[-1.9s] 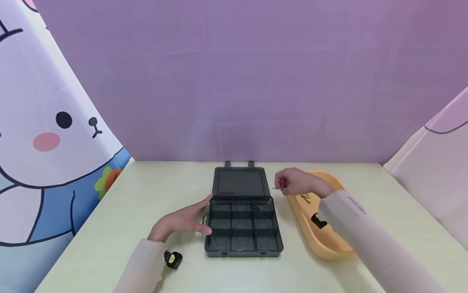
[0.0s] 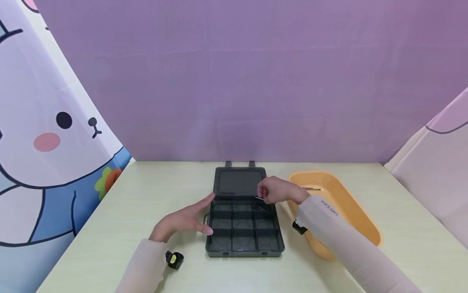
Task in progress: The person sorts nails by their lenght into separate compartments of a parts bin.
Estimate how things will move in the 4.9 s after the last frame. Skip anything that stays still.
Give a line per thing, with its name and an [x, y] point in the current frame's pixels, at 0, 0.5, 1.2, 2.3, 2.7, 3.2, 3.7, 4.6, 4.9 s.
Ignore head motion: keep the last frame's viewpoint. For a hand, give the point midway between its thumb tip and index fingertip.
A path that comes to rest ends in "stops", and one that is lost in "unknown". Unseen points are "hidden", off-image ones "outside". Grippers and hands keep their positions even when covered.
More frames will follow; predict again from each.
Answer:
right hand: [262, 200] [261, 198] [263, 196] [280, 188] [289, 187] [301, 189] [309, 189] stops

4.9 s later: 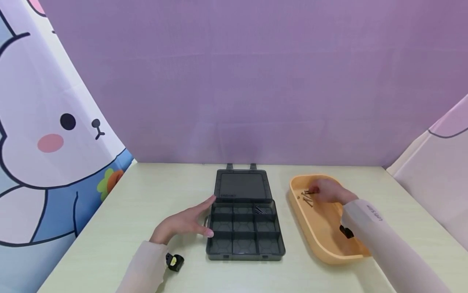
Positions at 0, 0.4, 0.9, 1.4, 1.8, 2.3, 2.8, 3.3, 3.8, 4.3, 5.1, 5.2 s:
small metal nail: hidden hidden hidden [311, 201] [312, 201] [317, 198] [317, 196] [312, 195] [306, 196] [297, 195] [279, 193] [278, 193]
right hand: [310, 195] [313, 198] [315, 202] [317, 204] [316, 202] [320, 199] [321, 197] [316, 198] [310, 198] [302, 198] [282, 195] [281, 194]

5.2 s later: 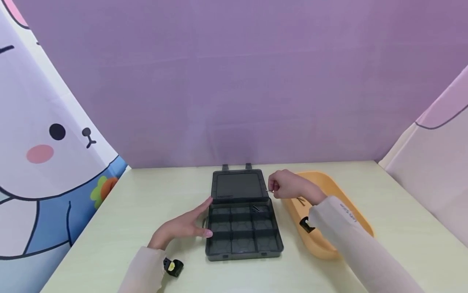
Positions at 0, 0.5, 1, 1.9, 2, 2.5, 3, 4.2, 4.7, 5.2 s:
small metal nail: [271, 192] [265, 193] [261, 194] hidden hidden hidden hidden hidden hidden hidden
right hand: [274, 193] [268, 194] [264, 195] [259, 198] [259, 198] [264, 193] [277, 188] [294, 194] [297, 198] [296, 198]

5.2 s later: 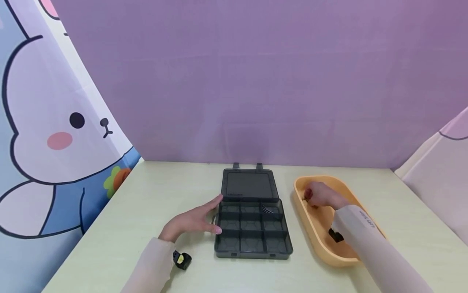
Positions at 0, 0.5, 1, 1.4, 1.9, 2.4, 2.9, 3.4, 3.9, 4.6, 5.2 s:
small metal nail: hidden [307, 201] [309, 200] [309, 199] [311, 197] [308, 197] [304, 195] [291, 197] [282, 201] [273, 213] [270, 214]
right hand: [307, 202] [310, 204] [309, 202] [309, 201] [311, 198] [308, 200] [303, 195] [291, 197] [282, 202] [272, 215] [269, 214]

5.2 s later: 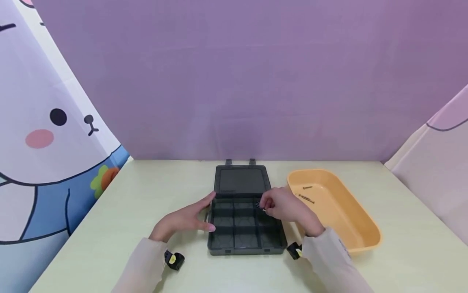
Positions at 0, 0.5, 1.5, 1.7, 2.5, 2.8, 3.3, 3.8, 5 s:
right hand: [263, 210] [262, 211] [263, 209] [265, 210] [291, 197] [299, 194] [303, 190] [302, 194] [304, 198]

